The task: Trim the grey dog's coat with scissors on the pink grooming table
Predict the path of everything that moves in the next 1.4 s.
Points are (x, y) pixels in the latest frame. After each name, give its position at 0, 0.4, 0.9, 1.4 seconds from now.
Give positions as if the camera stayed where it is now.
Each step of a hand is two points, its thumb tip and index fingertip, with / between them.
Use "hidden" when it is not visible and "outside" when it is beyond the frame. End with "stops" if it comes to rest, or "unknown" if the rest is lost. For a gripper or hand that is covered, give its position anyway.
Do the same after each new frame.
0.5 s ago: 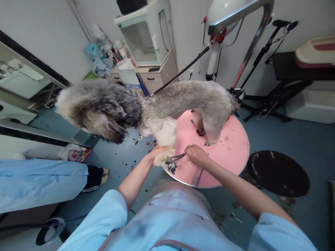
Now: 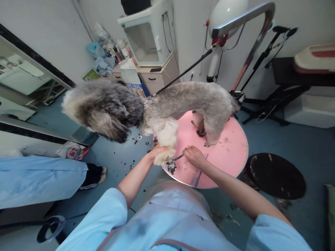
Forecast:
curved metal grooming scissors: (178, 157) (176, 155) (178, 158) (187, 167)
right hand: (185, 153)/(183, 154) (184, 151)/(182, 151) (185, 154)/(182, 154) (192, 168)/(194, 169)

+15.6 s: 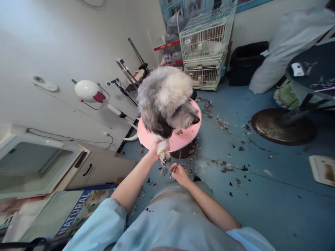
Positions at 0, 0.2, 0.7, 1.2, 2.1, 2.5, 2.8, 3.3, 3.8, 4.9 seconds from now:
curved metal grooming scissors: (173, 171) (168, 165) (174, 155) (182, 147) (172, 158) (173, 153) (173, 150) (173, 148) (174, 147) (179, 162)
grey and white dog: (165, 105) (163, 104) (164, 100) (167, 97) (165, 96) (166, 96) (166, 97) (168, 97) (170, 99) (154, 106)
left hand: (164, 139)/(164, 142) (164, 141)/(165, 143) (170, 158)/(168, 163) (167, 163)/(164, 166) (165, 160)/(166, 158) (163, 161)/(165, 160) (162, 161)/(165, 159) (161, 160)/(164, 159) (160, 160)/(158, 160) (145, 134)/(147, 136)
right hand: (170, 171)/(171, 167) (168, 160)/(164, 165) (166, 160)/(168, 166) (172, 156)/(173, 155) (174, 162)/(172, 158) (180, 155)/(176, 152) (182, 153)/(179, 148) (181, 148)/(178, 144) (183, 146)/(180, 143) (171, 166)/(174, 166)

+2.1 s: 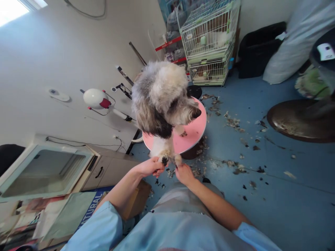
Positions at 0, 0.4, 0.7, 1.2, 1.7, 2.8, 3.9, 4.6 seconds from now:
curved metal grooming scissors: (175, 164) (175, 159) (175, 156) (175, 154) (176, 153) (182, 169) (146, 170) (155, 171)
grey and white dog: (161, 102) (162, 102) (163, 103) (165, 102) (166, 104) (150, 113) (156, 108) (159, 105)
left hand: (164, 169)/(166, 167) (162, 171)/(165, 168) (161, 171)/(164, 168) (161, 169)/(163, 168) (159, 168)/(158, 169) (144, 142)/(147, 144) (159, 167)/(162, 171) (163, 167)/(165, 168)
right hand: (177, 168)/(175, 163) (182, 161)/(178, 158) (184, 158)/(181, 154) (183, 154)/(180, 150) (185, 152)/(182, 149) (173, 173)/(177, 172) (146, 170)/(150, 178) (155, 176)/(156, 176)

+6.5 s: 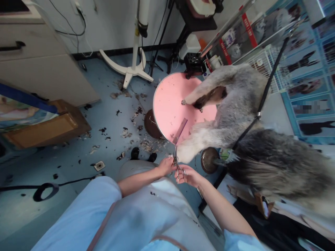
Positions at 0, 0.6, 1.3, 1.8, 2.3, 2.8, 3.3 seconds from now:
curved metal grooming scissors: (177, 165) (190, 191) (190, 179) (194, 178) (197, 180) (191, 185) (174, 139)
grey and white dog: (245, 125) (243, 127) (239, 124) (239, 123) (238, 121) (237, 122) (229, 125)
left hand: (173, 164)/(174, 165) (176, 166)/(173, 169) (176, 168)/(175, 171) (179, 168)/(177, 169) (181, 168)/(178, 169) (182, 165)/(177, 167) (157, 125)/(155, 130)
right hand: (179, 173)/(174, 169) (202, 209)/(186, 197) (202, 190)/(186, 184) (206, 190)/(190, 184) (212, 194)/(195, 188) (199, 198)/(189, 191) (175, 145)/(176, 145)

